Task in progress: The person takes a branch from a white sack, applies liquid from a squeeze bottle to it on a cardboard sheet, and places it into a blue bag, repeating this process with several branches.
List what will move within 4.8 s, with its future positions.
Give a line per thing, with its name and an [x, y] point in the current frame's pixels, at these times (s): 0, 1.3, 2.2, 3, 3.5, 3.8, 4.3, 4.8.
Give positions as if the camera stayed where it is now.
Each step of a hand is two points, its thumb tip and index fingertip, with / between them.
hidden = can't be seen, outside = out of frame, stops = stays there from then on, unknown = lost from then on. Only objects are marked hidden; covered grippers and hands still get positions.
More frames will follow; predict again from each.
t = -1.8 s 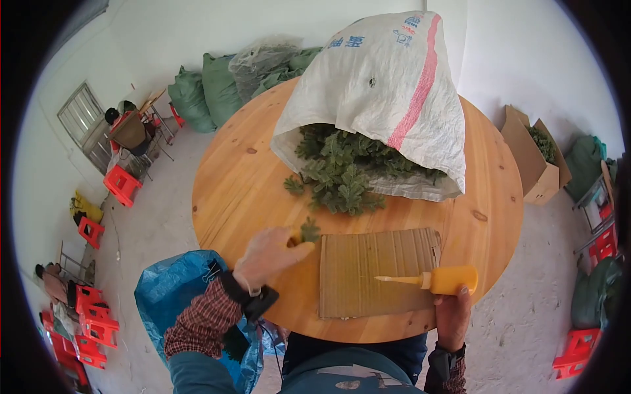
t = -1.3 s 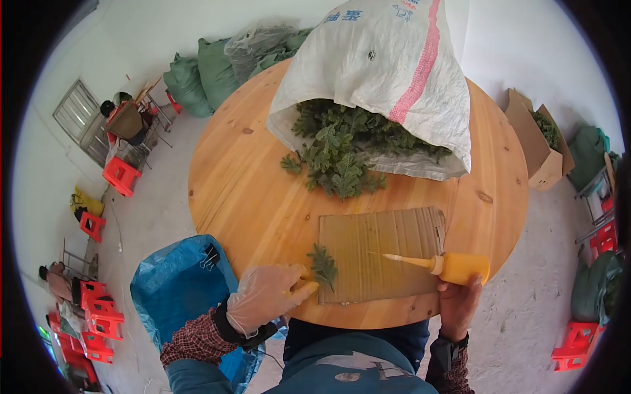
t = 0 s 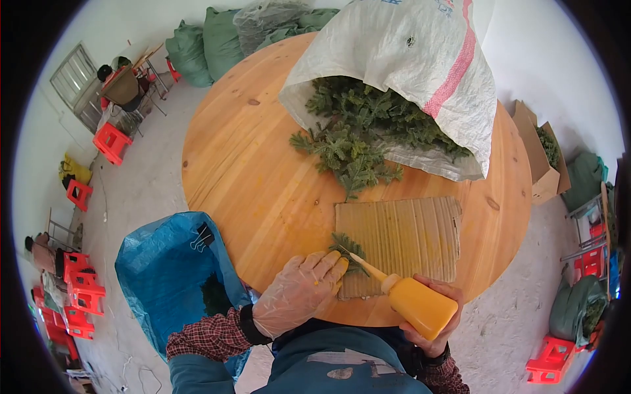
yellow squeeze bottle: [418, 304] [425, 311] [462, 313] [438, 319] [457, 321] [471, 301] [467, 302] [476, 304]
small green fir sprig: [347, 251] [348, 249] [357, 258] [357, 253] [355, 258] [235, 260] hidden hidden
left hand: [332, 288]/[341, 264] [333, 289]/[343, 264] [341, 269]/[350, 246] [341, 271]/[348, 250] [332, 266]/[342, 248] [220, 273]/[218, 253] [310, 231]/[300, 215] [349, 203]/[340, 199]
right hand: [394, 331]/[434, 285] [401, 335]/[441, 291] [458, 334]/[468, 297] [415, 342]/[453, 299] [449, 340]/[469, 302] [476, 321]/[477, 283] [471, 319]/[473, 284] [484, 317]/[480, 289]

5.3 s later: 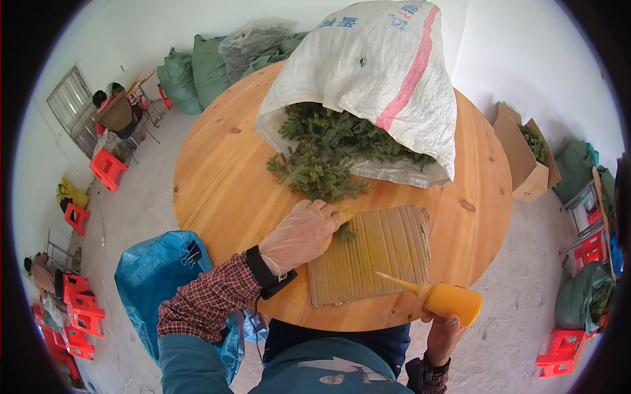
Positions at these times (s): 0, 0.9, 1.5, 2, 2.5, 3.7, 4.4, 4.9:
yellow squeeze bottle: [450, 302] [446, 302] [422, 304] [404, 298] [409, 308] [413, 314] [437, 321] [449, 301]
small green fir sprig: [344, 230] [345, 250] [348, 252] [348, 253] [348, 252] hidden [350, 254] [253, 229]
left hand: [336, 233]/[346, 212] [333, 280]/[346, 262] [335, 255]/[336, 228] stops
right hand: [457, 318]/[455, 287] [450, 319]/[454, 288] [408, 322]/[437, 284] [379, 319]/[421, 277] [383, 328]/[426, 290] [386, 334]/[430, 296] [424, 335]/[451, 304] [451, 315]/[456, 287]

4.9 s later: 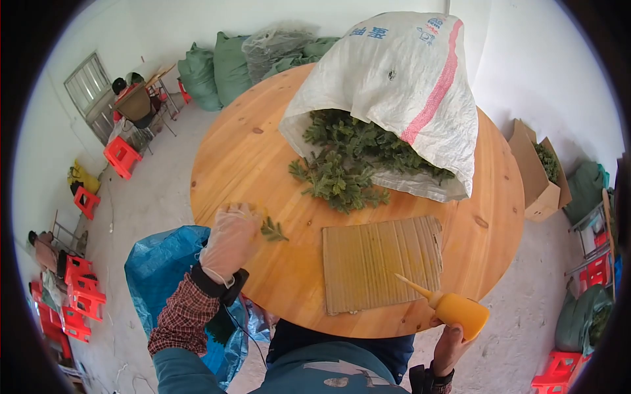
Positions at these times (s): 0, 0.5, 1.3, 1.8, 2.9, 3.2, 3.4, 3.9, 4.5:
yellow squeeze bottle: [458, 313] [457, 315] [463, 314] [456, 317] [403, 324] [407, 332] [410, 337] [416, 344] [459, 335]
small green fir sprig: [272, 230] [274, 225] [277, 214] stops
left hand: [263, 231]/[266, 212] [308, 185]/[311, 170] [339, 301]/[355, 289] [352, 282]/[358, 255] [355, 284]/[348, 252] [356, 285]/[348, 251] [356, 284]/[349, 251] [356, 285]/[348, 251] [349, 277]/[349, 240]
right hand: [460, 327]/[466, 300] [458, 327]/[464, 302] [464, 324]/[469, 303] [456, 333]/[464, 306] [374, 343]/[421, 309] [377, 348]/[423, 315] [379, 354]/[426, 322] [387, 361]/[433, 328] [455, 350]/[463, 317]

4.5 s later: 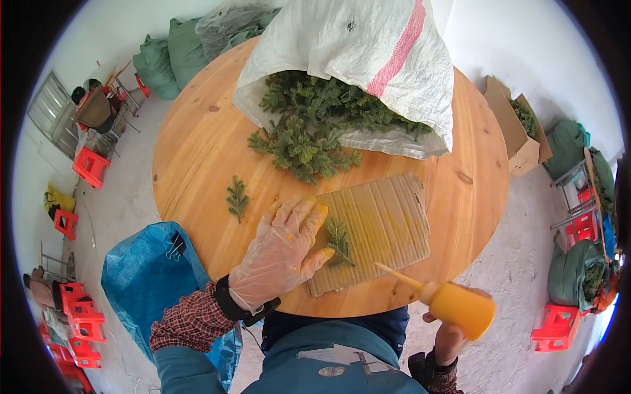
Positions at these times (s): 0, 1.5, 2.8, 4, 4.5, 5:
yellow squeeze bottle: [458, 307] [438, 251] [444, 255] [418, 298] [407, 301] [405, 311]
small green fir sprig: [338, 242] [241, 219] stops
small green fir sprig: hidden hidden [315, 243] [333, 249] stops
left hand: [326, 254]/[320, 212] [225, 172]/[228, 165] [302, 259]/[308, 226] [315, 279]/[327, 253] [325, 266]/[321, 231] [326, 269]/[322, 231]
right hand: [457, 326]/[460, 286] [454, 259]/[439, 240] [460, 266]/[449, 243] [390, 320]/[436, 278] [376, 322]/[425, 280] unknown

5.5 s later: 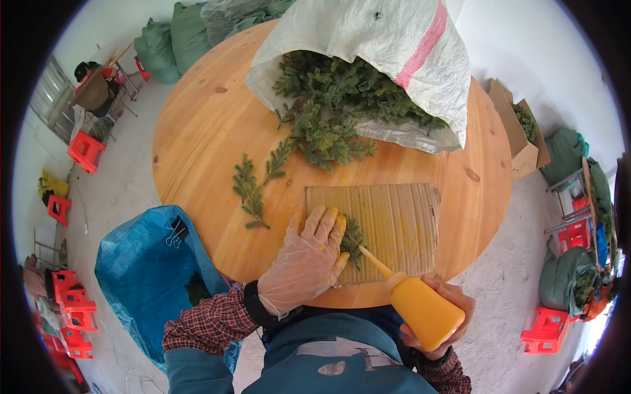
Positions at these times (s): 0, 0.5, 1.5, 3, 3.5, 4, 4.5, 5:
yellow squeeze bottle: [425, 310] [418, 308] [421, 322] [454, 244] [456, 246] stops
small green fir sprig: [352, 239] [352, 239] [353, 241] hidden [219, 174] stops
small green fir sprig: [277, 161] [277, 161] [277, 161] [277, 161] [284, 149] [344, 225] [337, 202] [352, 224]
left hand: [343, 257]/[338, 221] [342, 257]/[337, 220] [342, 257]/[337, 221] [225, 161]/[223, 139] [273, 159]/[273, 148] [325, 226]/[329, 211] [318, 219]/[324, 196] [337, 239]/[335, 224]
right hand: [390, 335]/[440, 287] [386, 331]/[434, 288] [388, 343]/[438, 304] [467, 255]/[456, 236] [468, 254]/[458, 236] [474, 257]/[459, 239] [470, 257]/[458, 239] [466, 259]/[458, 241]

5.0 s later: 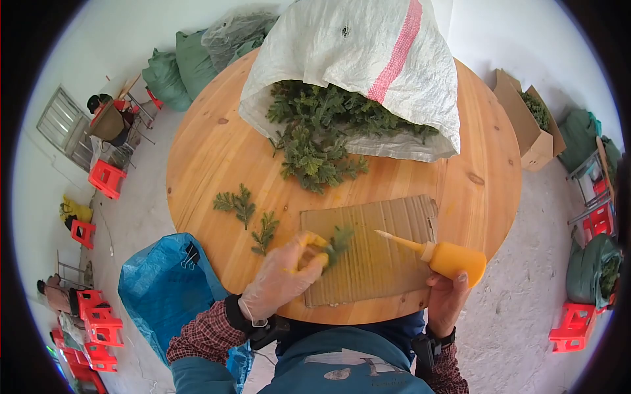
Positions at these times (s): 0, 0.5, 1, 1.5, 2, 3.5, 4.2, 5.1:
yellow squeeze bottle: [455, 262] [454, 262] [452, 263] [452, 266] [428, 290] [399, 300] [424, 315] [467, 308]
small green fir sprig: [338, 245] [335, 239] [335, 237] [337, 237] [339, 234] [341, 235] [341, 244] [350, 251]
left hand: [323, 260]/[322, 245] [323, 263]/[331, 249] [331, 258]/[327, 241] [332, 254]/[327, 228] [335, 251]/[328, 218] [339, 253]/[337, 212] [343, 260]/[338, 211] [332, 254]/[348, 234]
right hand: [463, 273]/[457, 254] [462, 273]/[456, 254] [460, 273]/[453, 254] [459, 279]/[453, 256] [413, 311]/[442, 270] [364, 323]/[416, 281] [387, 336]/[447, 294] [450, 330]/[476, 284]

